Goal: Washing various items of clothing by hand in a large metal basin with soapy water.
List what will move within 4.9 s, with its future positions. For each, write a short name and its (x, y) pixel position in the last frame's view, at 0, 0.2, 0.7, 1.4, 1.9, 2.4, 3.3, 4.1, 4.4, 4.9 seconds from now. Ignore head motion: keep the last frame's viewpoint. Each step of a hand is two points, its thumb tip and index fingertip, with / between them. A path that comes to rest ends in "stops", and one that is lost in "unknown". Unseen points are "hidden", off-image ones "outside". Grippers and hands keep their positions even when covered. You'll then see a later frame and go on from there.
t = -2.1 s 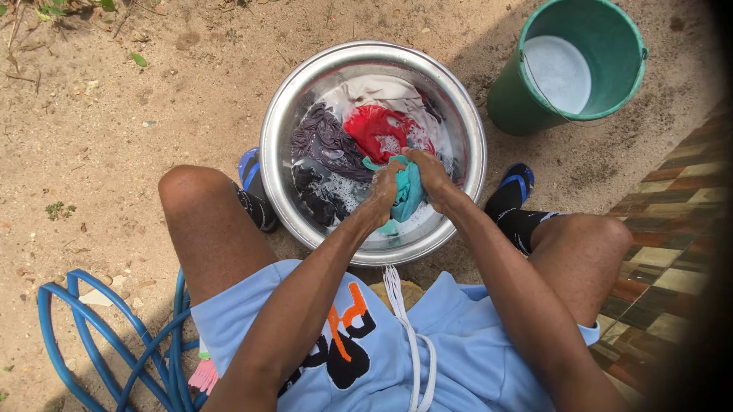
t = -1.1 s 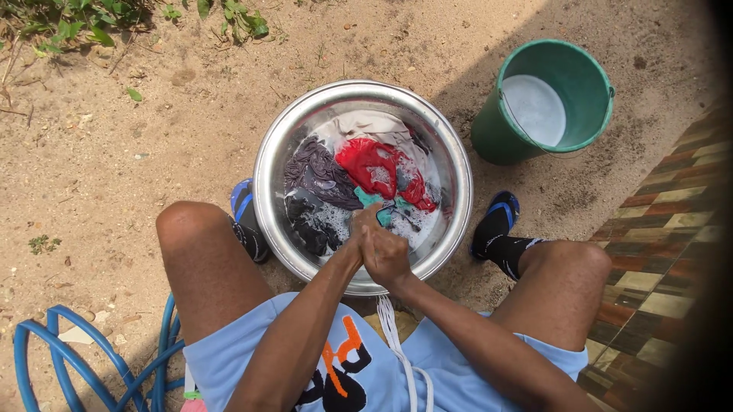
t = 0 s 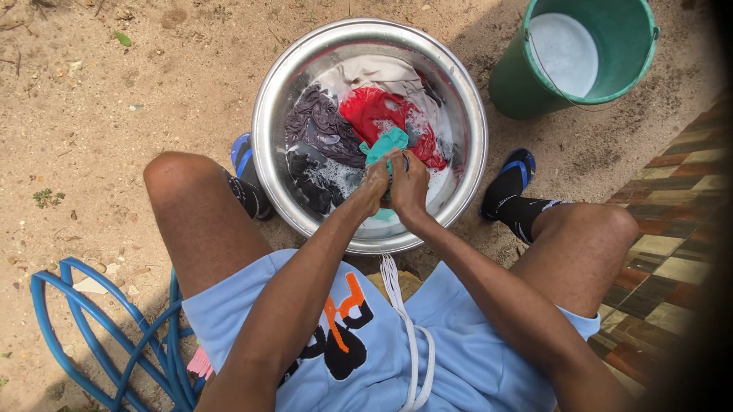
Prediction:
teal underwear with dark waistband: (388, 149) (377, 168) (392, 175) (389, 171) (378, 175) (396, 198) (379, 152) (396, 157) (386, 161) (381, 149)
left hand: (386, 153)/(396, 167) (385, 156)/(394, 166) (387, 157)/(386, 180) (385, 160)/(384, 187) (385, 154)/(385, 178) (394, 167)/(400, 181) (372, 147)/(384, 166) (391, 142)/(392, 169) (377, 138)/(393, 160) (385, 140)/(395, 153)
right hand: (393, 150)/(394, 168) (360, 186)/(376, 202) (376, 189)/(381, 206) (392, 149)/(397, 165) (385, 176)/(385, 192) (413, 162)/(414, 177) (379, 169)/(383, 183) (401, 129)/(392, 149) (380, 143)/(392, 157) (369, 174)/(372, 191)

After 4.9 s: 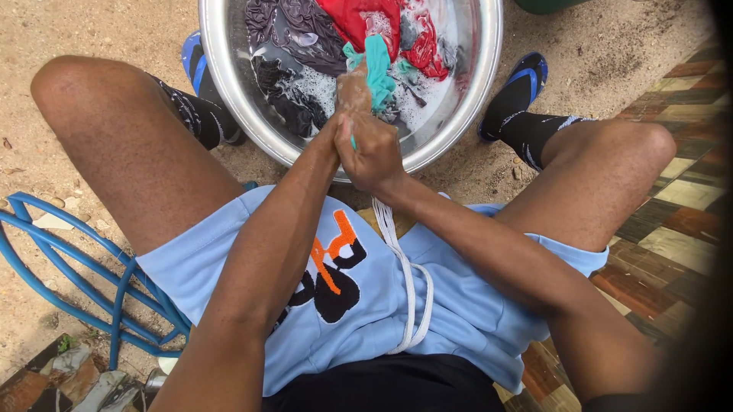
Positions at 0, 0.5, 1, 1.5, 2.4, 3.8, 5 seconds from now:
teal underwear with dark waistband: (376, 73) (391, 91) (391, 83) (375, 74) (373, 184) (392, 96) (404, 101)
left hand: (381, 62)/(392, 79) (381, 48)/(392, 41) (371, 60)/(388, 84) (360, 63)/(360, 95) (364, 181)/(356, 182) (385, 77)/(396, 99) (394, 83)/(382, 98)
right hand: (362, 103)/(365, 125) (414, 41)/(400, 73) (385, 64)/(390, 94) (351, 109)/(355, 127) (381, 155)/(383, 143) (395, 71)/(400, 68) (408, 79)/(407, 80)

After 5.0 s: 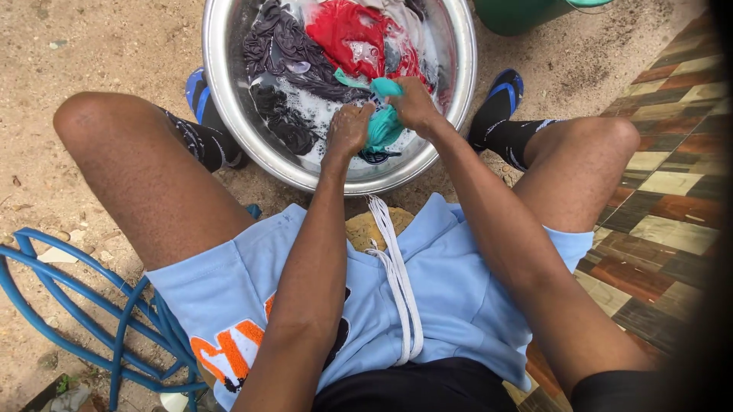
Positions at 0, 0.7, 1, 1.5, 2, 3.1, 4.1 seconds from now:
teal underwear with dark waistband: (384, 119) (375, 120) (377, 110) (385, 135) (380, 118) (368, 114) (359, 95)
left hand: (373, 104)/(364, 118) (360, 106)/(370, 125) (374, 95)/(383, 108) (382, 106)/(391, 123) (369, 107)/(382, 123) (362, 108)/(373, 114) (358, 91)/(365, 107)
right hand: (386, 100)/(385, 101) (366, 125)/(370, 154) (363, 113)/(370, 135) (392, 95)/(396, 129) (385, 94)/(389, 116) (372, 120)/(376, 132) (345, 125)/(362, 134)

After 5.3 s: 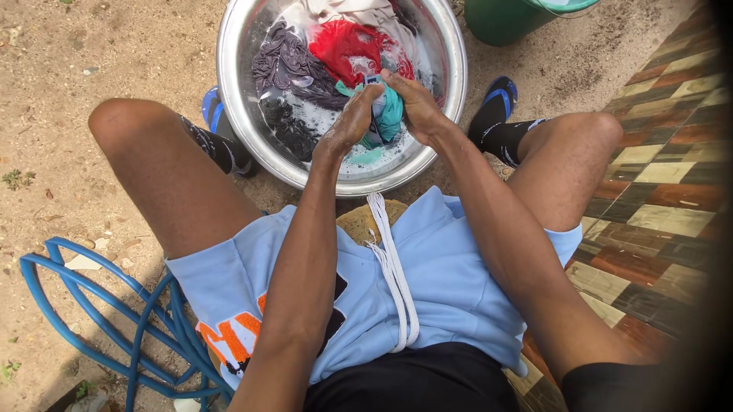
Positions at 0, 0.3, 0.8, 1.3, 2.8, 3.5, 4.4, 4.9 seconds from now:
teal underwear with dark waistband: (388, 110) (387, 114) (360, 140) (356, 133) (328, 139) (351, 130) (297, 133) (354, 138)
left hand: (376, 86)/(386, 92) (362, 82)/(348, 100) (349, 74)/(354, 79) (362, 114)/(361, 131) (346, 67)/(346, 96) (408, 130)/(393, 111) (394, 138)/(383, 155) (389, 163)/(370, 170)
right hand: (392, 72)/(377, 78) (389, 62)/(383, 69) (392, 47)/(384, 47) (314, 145)/(325, 167) (373, 133)/(359, 82) (398, 108)/(381, 118) (363, 120)/(355, 103) (360, 107)/(357, 117)

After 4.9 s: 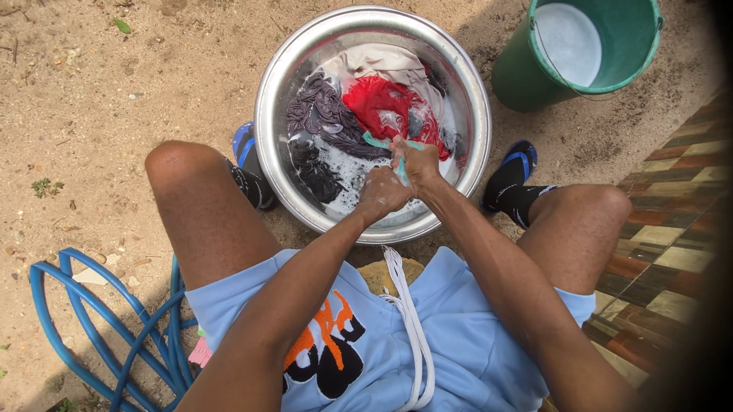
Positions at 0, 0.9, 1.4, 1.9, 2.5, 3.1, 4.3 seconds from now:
teal underwear with dark waistband: (404, 166) (398, 176) (461, 125) (503, 102) (555, 72) stops
dark grey garment with light patch: (324, 116) (324, 116) (324, 116) (324, 116) (324, 102) (355, 124) (470, 135)
left hand: (415, 192)/(395, 196) (390, 186)/(386, 186) (437, 167)/(428, 126) (385, 79)/(373, 80) (334, 97)/(326, 106) (335, 62)/(329, 74) (427, 78)/(425, 66)
right hand: (394, 137)/(390, 146) (406, 151)/(400, 159) (464, 112)/(457, 113) unknown

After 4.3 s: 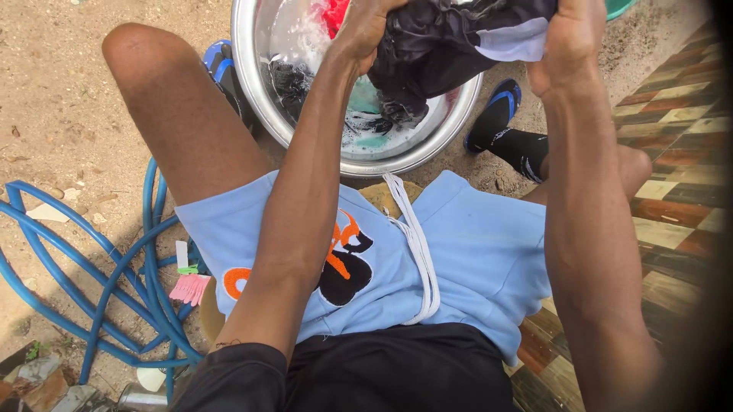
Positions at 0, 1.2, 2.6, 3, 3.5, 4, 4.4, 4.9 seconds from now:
dark grey garment with light patch: (447, 46) (435, 74) (360, 74) (361, 95) (355, 75) (403, 17) (363, 98) (337, 76)
left hand: outside (429, 41)/(418, 11) (340, 138)/(351, 111) (333, 154)/(347, 129) (354, 155)/(351, 138) (377, 77)/(385, 96) (357, 60)/(369, 81) (375, 68)/(379, 77)

